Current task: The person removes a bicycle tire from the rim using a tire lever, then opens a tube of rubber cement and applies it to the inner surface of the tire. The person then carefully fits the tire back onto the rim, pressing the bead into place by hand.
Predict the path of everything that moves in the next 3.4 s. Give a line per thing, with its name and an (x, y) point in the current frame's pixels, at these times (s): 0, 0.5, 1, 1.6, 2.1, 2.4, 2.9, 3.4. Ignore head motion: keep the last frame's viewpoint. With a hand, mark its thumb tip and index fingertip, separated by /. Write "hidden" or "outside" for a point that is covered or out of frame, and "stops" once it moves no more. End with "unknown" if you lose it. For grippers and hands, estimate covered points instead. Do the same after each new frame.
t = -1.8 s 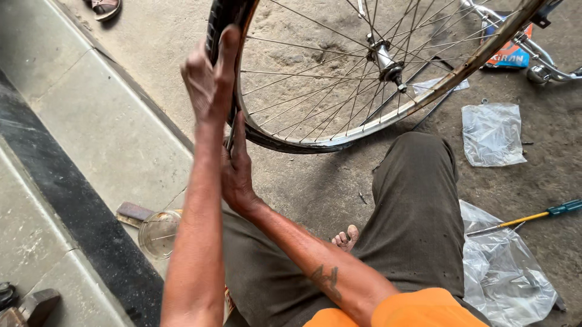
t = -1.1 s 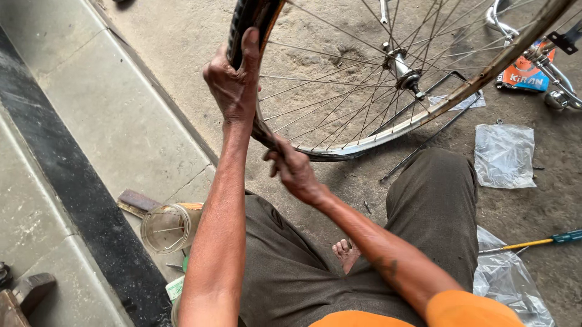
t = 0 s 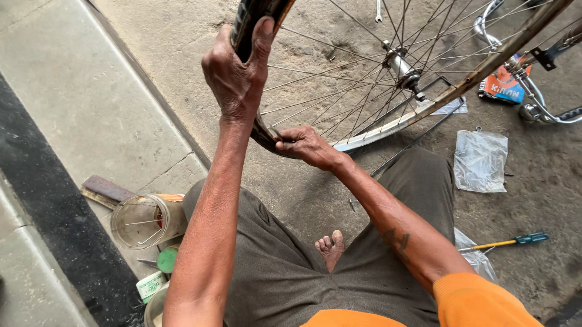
spoked bicycle wheel with black tire: (400, 65) (402, 67) (400, 62) (399, 61) (397, 60) (399, 60) (407, 64) (413, 66)
metal tire lever: (276, 134) (304, 148) (301, 152) (298, 122) (278, 126) (244, 139) hidden hidden
left hand: (268, 32)/(250, 37) (283, 43)/(250, 41) (290, 42)/(258, 39) (276, 46)/(256, 46) (275, 41)/(258, 44) (277, 39)/(259, 48) (278, 11)/(259, 13) outside
right hand: (276, 145)/(272, 142) (297, 150)/(303, 153) (302, 158)/(297, 155) (306, 136)/(289, 103) (276, 128)/(254, 105) (219, 149)/(235, 124) (206, 140)/(196, 133) (240, 146)/(238, 112)

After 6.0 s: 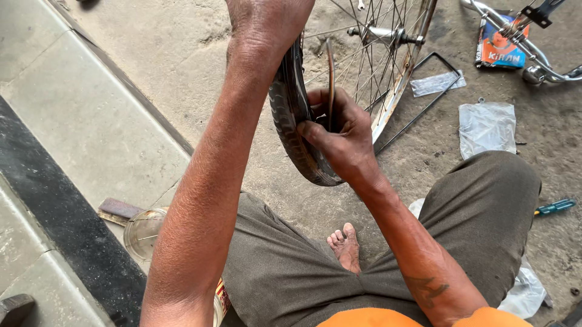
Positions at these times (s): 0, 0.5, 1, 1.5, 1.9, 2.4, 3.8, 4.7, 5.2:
spoked bicycle wheel with black tire: (364, 41) (358, 42) (315, 81) (333, 71) (332, 95) (331, 86) (336, 92) (327, 81) (324, 79)
metal tire lever: (331, 82) (315, 82) (363, 176) (402, 136) (367, 155) (313, 174) (338, 143) (301, 140) (297, 129)
left hand: outside outside (199, 95)/(210, 104) (270, 135)/(287, 142) (283, 145)/(298, 152) (273, 136)/(292, 146) (271, 159)/(297, 146) (281, 145)/(296, 145) (270, 146)/(287, 138)
right hand: (304, 124)/(306, 101) (299, 128)/(295, 102) (369, 177)/(366, 155) (419, 148)/(408, 120) (358, 168)/(367, 146) (322, 195)/(315, 161) (342, 148)/(349, 151) (297, 143)/(306, 148) (292, 132)/(297, 138)

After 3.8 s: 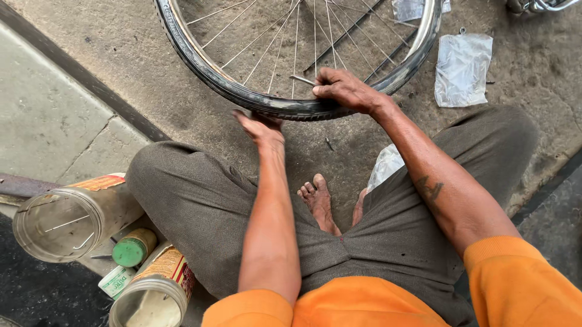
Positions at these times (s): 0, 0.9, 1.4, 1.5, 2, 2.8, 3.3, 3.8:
spoked bicycle wheel with black tire: (305, 9) outside outside outside outside outside outside outside
metal tire lever: (306, 81) (261, 78) (255, 62) (252, 62) (273, 68) (268, 75) (259, 68) (261, 54)
left hand: (223, 103)/(255, 85) (234, 84)/(254, 84) (220, 85)/(241, 74) (215, 79)/(236, 69) (216, 79)/(233, 70) (216, 85)/(237, 78) (215, 79)/(229, 71) (217, 71)/(236, 69)
right hand: (311, 88)/(319, 91) (257, 83)/(268, 88) (248, 66)/(255, 75) (246, 68)/(255, 77) (268, 80)/(266, 79) (254, 95)/(246, 96) (253, 81)/(251, 85) (252, 65)/(253, 70)

